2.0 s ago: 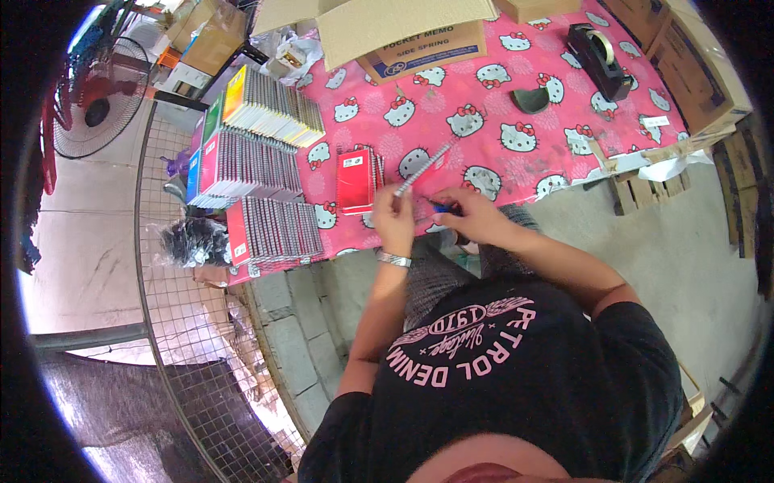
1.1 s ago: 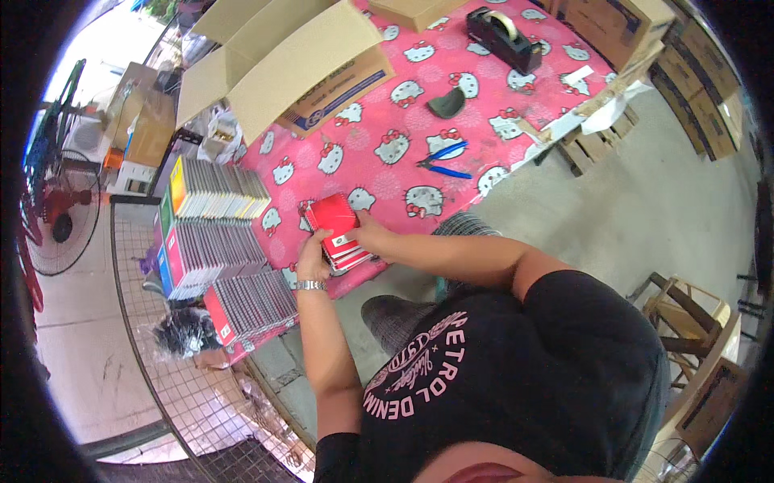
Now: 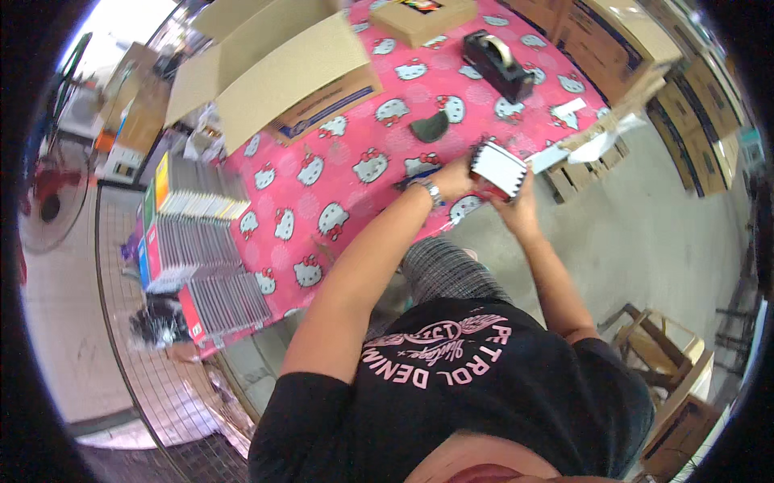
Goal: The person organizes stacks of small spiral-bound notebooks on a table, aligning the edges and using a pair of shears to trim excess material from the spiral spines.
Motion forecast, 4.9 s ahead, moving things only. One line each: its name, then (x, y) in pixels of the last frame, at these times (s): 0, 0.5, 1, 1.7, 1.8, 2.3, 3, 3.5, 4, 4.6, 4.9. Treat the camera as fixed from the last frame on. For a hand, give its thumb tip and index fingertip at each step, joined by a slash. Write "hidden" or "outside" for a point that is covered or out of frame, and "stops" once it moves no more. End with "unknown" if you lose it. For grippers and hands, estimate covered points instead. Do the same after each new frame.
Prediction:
red spiral notebook: hidden (371, 246) (174, 300) (182, 301) (183, 309) (183, 309) (229, 275) (226, 276) (214, 289) (205, 298) (205, 298)
small stack of red spiral notebooks: (497, 170) (358, 253) (179, 299) (189, 297) (192, 305) hidden hidden hidden hidden hidden hidden
tall stack of red spiral notebooks: (225, 305) (225, 305) (225, 305) (225, 305) (225, 305) (215, 302) (248, 283) (249, 282) (242, 301) (228, 297) (228, 297)
left hand: (488, 187)/(494, 167) (354, 254)/(351, 231) (162, 302)/(168, 296) (171, 300)/(180, 292) (162, 308)/(171, 294) (204, 306)/(213, 289) (222, 281)/(238, 261) (226, 285)/(246, 263) (205, 294)/(196, 262) outside unknown
right hand: (488, 195)/(524, 158) (373, 237)/(375, 219) (173, 295)/(184, 264) (168, 278)/(187, 251) (183, 278)/(208, 257) (231, 299)/(249, 276) (221, 276)/(232, 208) (235, 250)/(252, 209) (190, 263)/(201, 213) (428, 203)/(428, 169) (428, 200)/(424, 167)

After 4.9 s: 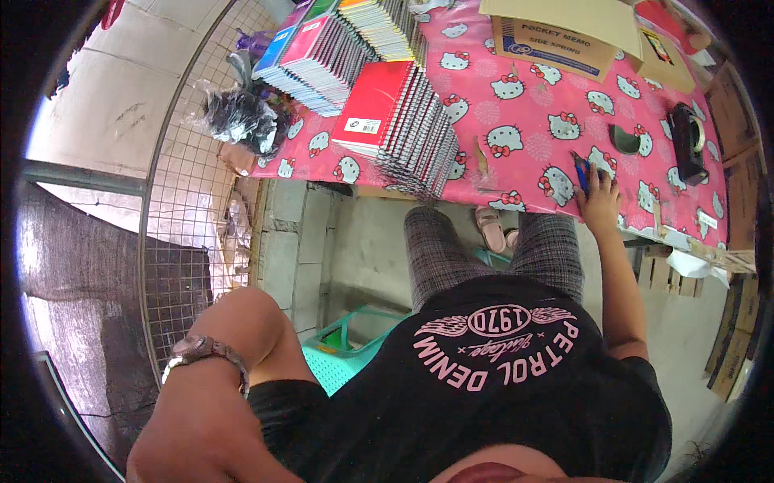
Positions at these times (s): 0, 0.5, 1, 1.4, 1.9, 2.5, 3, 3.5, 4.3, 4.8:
blue-handled cutting pliers: (582, 173) (534, 141) (427, 136) (408, 145) (410, 148) (419, 149) (421, 153) (425, 155) (424, 163) (424, 166)
bunch of black spiral offcuts: hidden hidden hidden hidden hidden (369, 170) (370, 173) (374, 176) (382, 180) (382, 182)
right hand: (578, 190)/(595, 163) (532, 160)/(529, 130) (440, 135)/(424, 109) (441, 142)/(434, 129) (432, 139)/(433, 131) (438, 146)/(439, 136) (444, 152)/(442, 141) (444, 154)/(441, 142) (442, 163)/(441, 151) (447, 170)/(441, 158)

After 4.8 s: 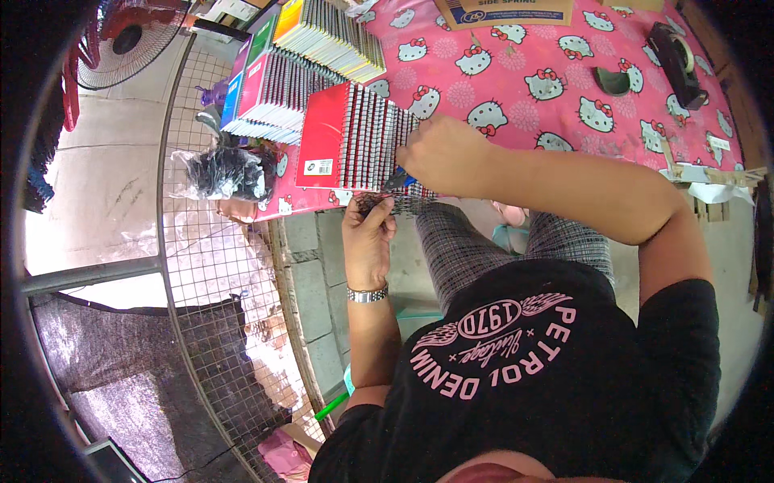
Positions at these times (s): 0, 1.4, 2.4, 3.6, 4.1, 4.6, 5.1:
blue-handled cutting pliers: (402, 180) (415, 184) (423, 189) (438, 182) (438, 184) (433, 191) (433, 192)
bunch of black spiral offcuts: (369, 204) (383, 205) (391, 207) (393, 207) (396, 206) (401, 208) (403, 208)
left hand: (384, 201)/(378, 196) (398, 201)/(390, 195) (410, 203)/(397, 195) (408, 205)/(394, 200) (410, 205)/(400, 201) (416, 205)/(404, 200) (422, 205)/(412, 199)
right hand: (430, 172)/(422, 161) (436, 180)/(431, 165) (449, 192)/(443, 173) (445, 178)/(444, 164) (447, 175)/(444, 165) (443, 179)/(448, 172) (448, 184)/(448, 175)

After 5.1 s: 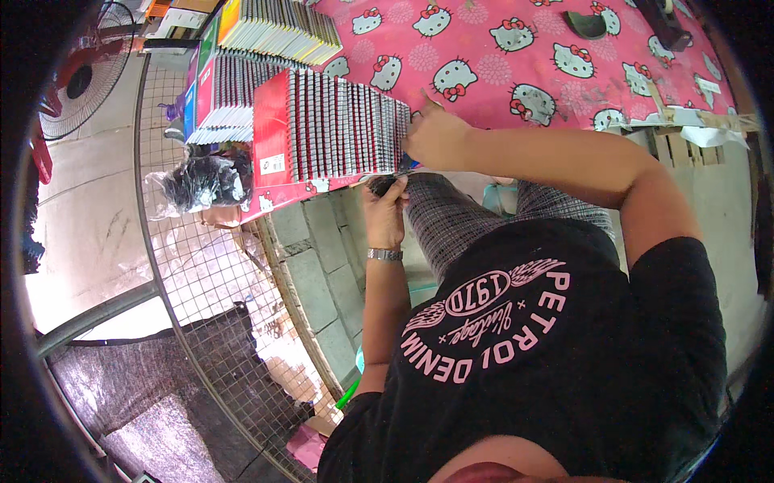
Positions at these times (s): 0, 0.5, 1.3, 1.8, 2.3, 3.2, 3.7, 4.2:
bunch of black spiral offcuts: (381, 185) (386, 184) (388, 184) (387, 184) (390, 183) (394, 183) stops
left hand: (400, 179)/(388, 174) (404, 179)/(390, 175) (407, 179)/(391, 175) (406, 179)/(392, 176) (407, 178)/(394, 175) stops
right hand: (424, 153)/(422, 144) (425, 153)/(432, 148) (429, 150)/(425, 139) (426, 151)/(426, 141) (426, 156)/(427, 146) (434, 153)/(431, 142) (430, 153)/(431, 146) (433, 154)/(438, 150)

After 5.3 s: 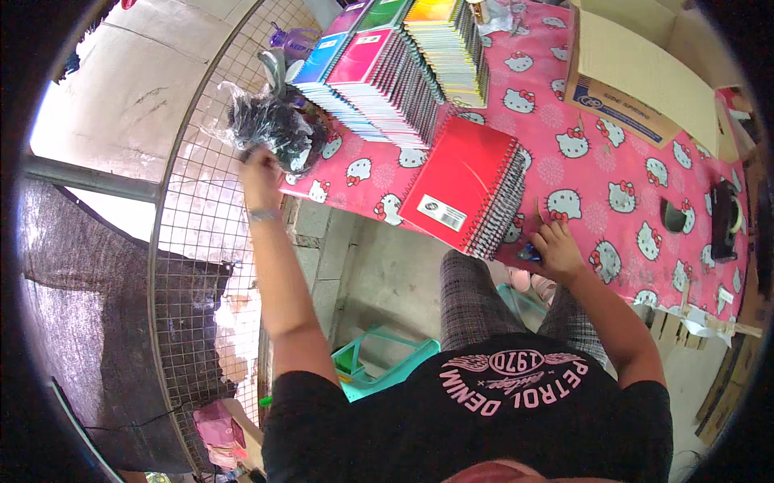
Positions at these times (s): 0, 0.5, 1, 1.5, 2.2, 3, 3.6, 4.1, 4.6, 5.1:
blue-handled cutting pliers: (530, 254) (523, 257) (525, 256) (527, 249) (528, 251) (531, 254) (487, 271) (496, 258) (499, 255) (494, 252)
clear plastic bag of black scraps: (271, 128) (253, 144) (247, 140) (259, 137) (274, 141) stops
left hand: (269, 148)/(266, 151) (216, 120)/(201, 114) (195, 104)/(193, 101) (220, 141)/(216, 118) (622, 372)/(618, 341) (427, 202)/(423, 181) (423, 197)/(409, 175) (423, 198)/(408, 172) (412, 197)/(404, 174) (411, 197)/(399, 171)
right hand: (526, 265)/(533, 237) (522, 270)/(524, 239) (521, 270)/(525, 238) (529, 259)/(532, 231) (458, 325)/(445, 310) (521, 274)/(537, 229) (487, 283)/(478, 266) (495, 279)/(495, 253) (499, 270)/(498, 243) (492, 277)/(491, 241)

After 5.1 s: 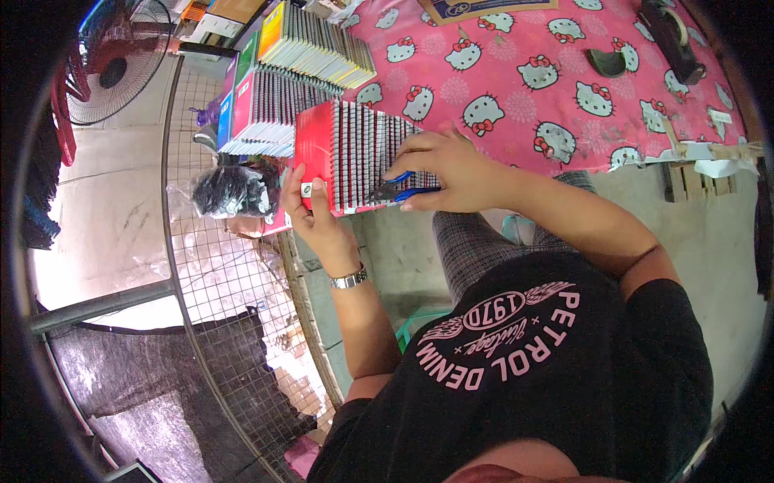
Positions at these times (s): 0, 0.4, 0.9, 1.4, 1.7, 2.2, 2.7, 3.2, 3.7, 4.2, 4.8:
blue-handled cutting pliers: (402, 188) (411, 208) (413, 191) (414, 192) (412, 191) (424, 191) (425, 188) (427, 196) (435, 201) (433, 199) (438, 190)
right hand: (412, 210)/(395, 180) (409, 220)/(410, 217) (409, 214)/(403, 199) (410, 196)/(407, 178) (414, 212)/(412, 202) (421, 200)/(421, 179) (424, 206)/(425, 189) (440, 217)/(432, 204) (435, 212)/(427, 203) (437, 209)/(431, 200) (439, 203)/(432, 186)

